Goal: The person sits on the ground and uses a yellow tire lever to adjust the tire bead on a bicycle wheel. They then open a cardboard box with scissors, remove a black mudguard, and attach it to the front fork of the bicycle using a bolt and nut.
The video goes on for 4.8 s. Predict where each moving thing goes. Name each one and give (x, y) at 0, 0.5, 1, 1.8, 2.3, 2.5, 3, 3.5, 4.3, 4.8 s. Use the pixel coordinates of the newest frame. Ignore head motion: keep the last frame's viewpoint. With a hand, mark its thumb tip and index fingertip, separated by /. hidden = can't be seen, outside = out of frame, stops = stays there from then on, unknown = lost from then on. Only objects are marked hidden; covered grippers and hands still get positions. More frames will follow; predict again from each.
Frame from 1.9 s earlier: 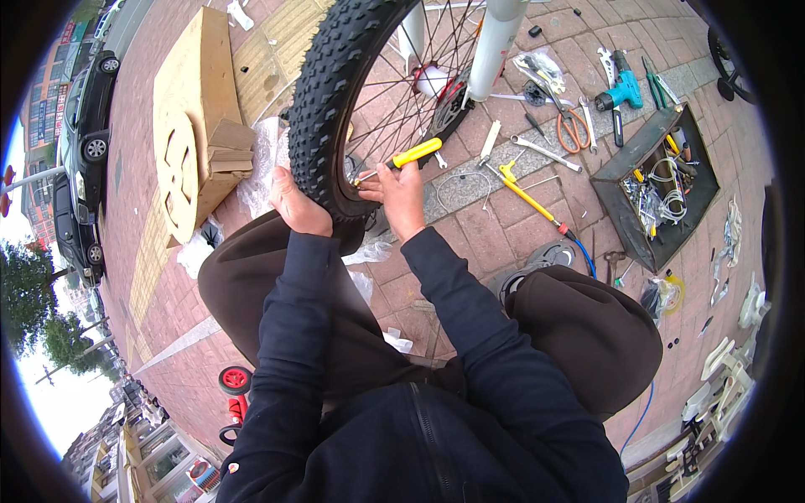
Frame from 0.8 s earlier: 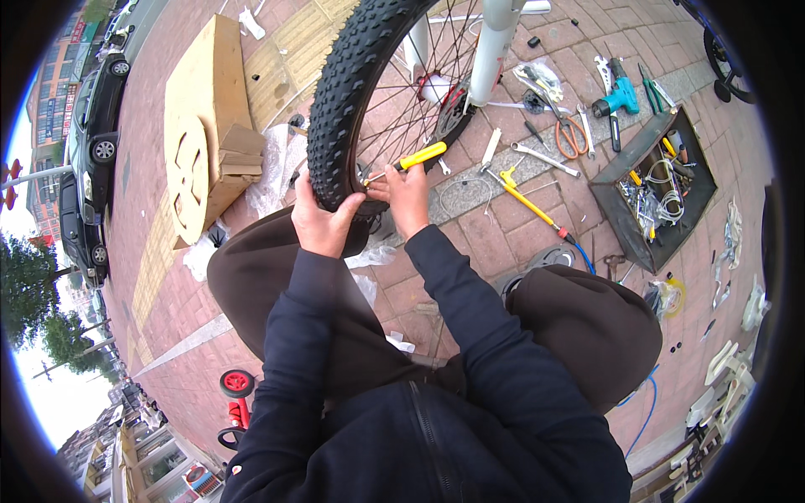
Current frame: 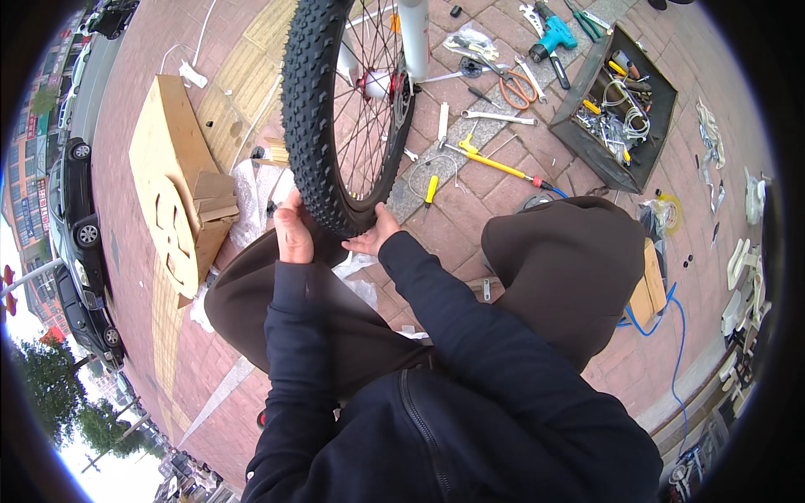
bicycle with white fork and knobby front tire: (352, 101) (351, 100) (346, 104) (350, 108) (350, 100) (345, 92) (343, 95) (340, 97) (342, 85) (350, 87)
yellow air inflator wand with blue hose: (496, 165) (496, 165) (496, 165) (496, 165) (496, 165) (496, 165) (496, 165) (496, 165) (502, 171) (468, 157)
left hand: (280, 204)/(312, 180) (353, 162)/(361, 176) (357, 155)/(359, 173) (325, 144)/(351, 151) (336, 190)/(275, 167) (329, 193)/(268, 169) (329, 195)/(271, 177) (319, 191)/(263, 173) (332, 224)/(286, 204) (338, 209)/(297, 190)
right hand: (376, 206)/(355, 222) (380, 201)/(351, 196) (381, 208)/(357, 202) (386, 206)/(391, 220) (349, 197)/(346, 210) (343, 198)/(341, 204) (345, 193)/(350, 206) (350, 185)/(343, 200) (452, 158)/(455, 152) (427, 135)/(425, 142)

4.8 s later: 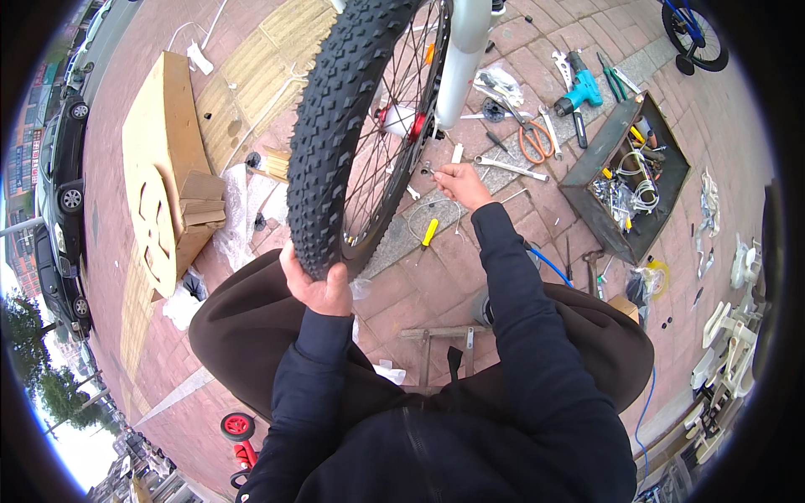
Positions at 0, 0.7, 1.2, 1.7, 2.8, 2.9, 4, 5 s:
bicycle with white fork and knobby front tire: (375, 126) (363, 132) (364, 134) (365, 136) (363, 134) (362, 134) (353, 131) (349, 132)
yellow air inflator wand with blue hose: (475, 209) (491, 288) (488, 286) (481, 280) (478, 271) stops
left hand: (343, 269)/(297, 231) (279, 250)/(301, 224) (283, 246)/(292, 219) (278, 249)/(300, 220) (286, 243)/(294, 224) (286, 242)/(294, 223) (315, 232)/(277, 226) (314, 235)/(273, 229)
right hand: (436, 176)/(433, 182) (370, 217)/(368, 226) (364, 223)/(373, 236) (365, 222)/(369, 233) (363, 227)/(374, 232) (363, 228)/(374, 232) (360, 228)/(368, 231) (357, 227)/(364, 230)

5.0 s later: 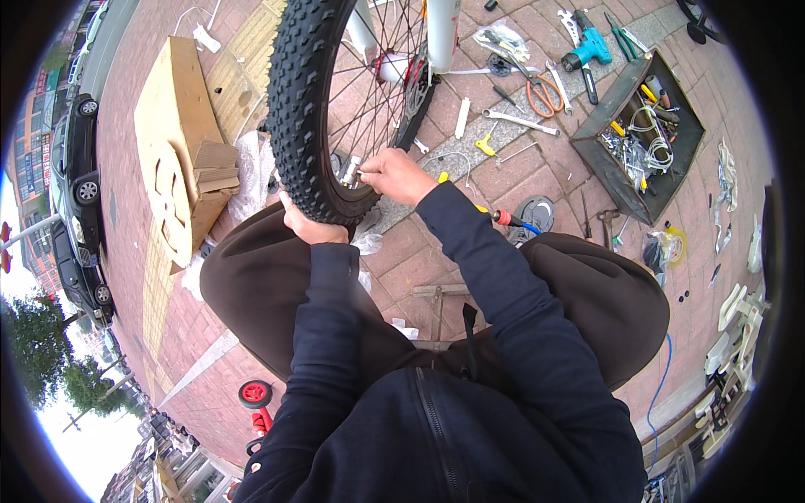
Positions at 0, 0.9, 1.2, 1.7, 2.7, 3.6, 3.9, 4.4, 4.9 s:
bicycle with white fork and knobby front tire: (353, 88) (368, 75) (366, 71) (369, 72) (367, 80) (369, 80) (368, 78) (370, 59) (387, 44)
yellow air inflator wand with blue hose: (482, 210) (490, 222) (484, 224) (479, 218) (492, 218) (502, 221) (503, 222) (535, 175) (499, 150)
left hand: (323, 189)/(283, 185) (269, 150)/(288, 136) (265, 152)/(289, 135) (277, 158)/(287, 144) (272, 153)/(287, 137) (273, 152)/(290, 137) (274, 151)/(292, 137) (276, 146)/(315, 146) (298, 148)/(337, 159)
right hand: (364, 177)/(370, 180) (366, 161)/(374, 164) (362, 161)/(371, 166) (368, 164)/(374, 171) (369, 170)/(379, 178) (369, 176)/(375, 176) (370, 175)/(376, 175) (458, 127)/(463, 125) (381, 127)/(347, 138)

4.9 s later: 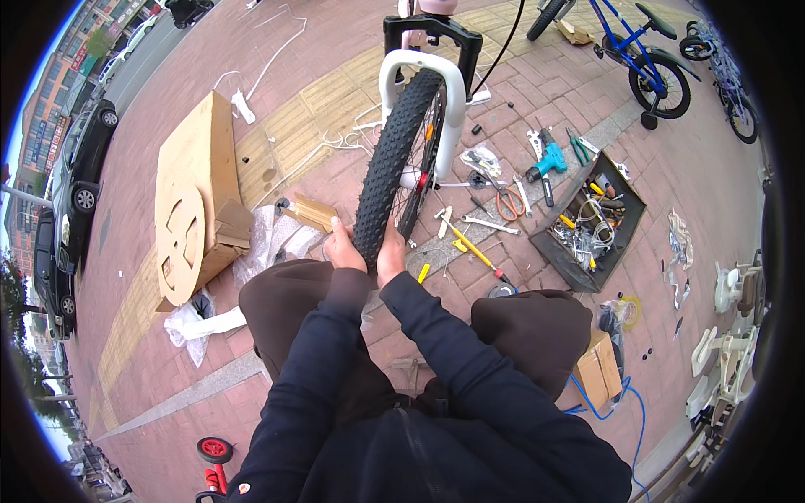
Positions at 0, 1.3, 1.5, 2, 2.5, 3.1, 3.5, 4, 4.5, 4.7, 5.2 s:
bicycle with white fork and knobby front tire: (405, 157) (401, 178) (387, 178) (400, 171) stops
left hand: (332, 219)/(355, 235) (324, 221)/(349, 227) (300, 218)/(329, 220) (304, 219)/(334, 223) (312, 209)/(331, 218) (310, 210)/(336, 218) (310, 209)/(336, 218) (311, 208)/(338, 218) (316, 208)/(340, 219) (315, 209)/(341, 219) (319, 210)/(347, 221)
right hand: (392, 216)/(365, 221) (453, 263)/(452, 267) (438, 266)/(438, 267) (428, 257)/(428, 259) (370, 242)/(368, 239) (368, 242)/(368, 243) (369, 236)/(366, 249) (395, 225)/(377, 234) (401, 224)/(385, 233) (413, 225)/(396, 234) (382, 238)/(375, 237)

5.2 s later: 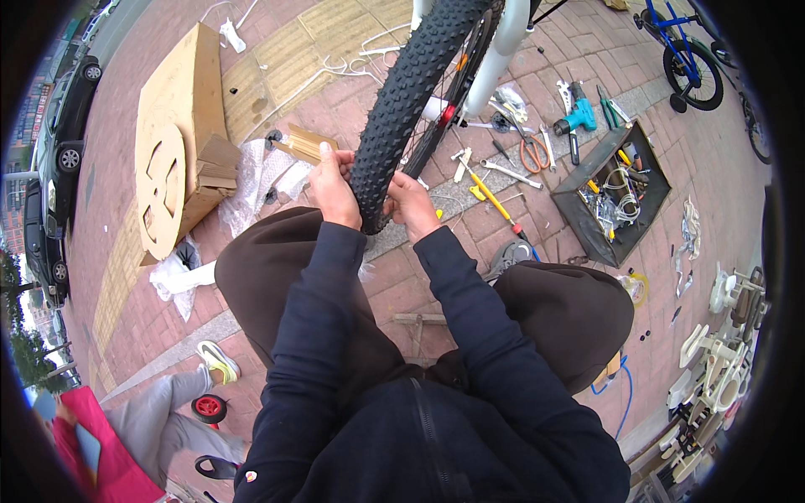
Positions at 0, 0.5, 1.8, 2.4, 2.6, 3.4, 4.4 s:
bicycle with white fork and knobby front tire: (424, 106) (426, 105) (486, 95) (482, 88) stops
yellow air inflator wand with blue hose: (491, 195) (491, 195) (491, 195) (491, 195) (485, 207) (502, 209) (502, 209)
left hand: (321, 144)/(355, 158) (325, 147)/(358, 160) (557, 194)/(525, 137) (553, 191)/(526, 137) (541, 194)/(517, 140) (487, 215)/(489, 201) (440, 266)/(437, 267)
right hand: (395, 180)/(386, 177) (382, 192)/(380, 182) (642, 357)/(654, 339) (547, 312)/(547, 310) (547, 308)/(544, 308) (553, 299)/(552, 298) (585, 226)/(576, 222)

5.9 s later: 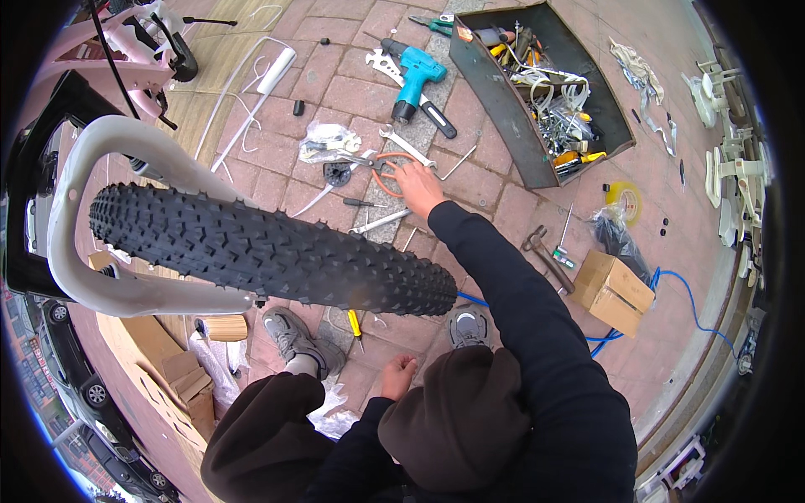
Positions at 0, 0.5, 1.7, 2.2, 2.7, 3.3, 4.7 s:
orange-handled scissors: (381, 169) (394, 189) (554, 257) (551, 255) (527, 262) (471, 219) (607, 327)
rusty claw hammer: (547, 258) (547, 258) (547, 258) (547, 258) (547, 257) (447, 204) (350, 146)
right hand: (406, 182)/(406, 174) (433, 205)/(440, 200) (547, 260)/(553, 247) (549, 258)/(556, 245) (519, 266)/(532, 251) (454, 217)/(468, 201) (599, 327)/(606, 322)

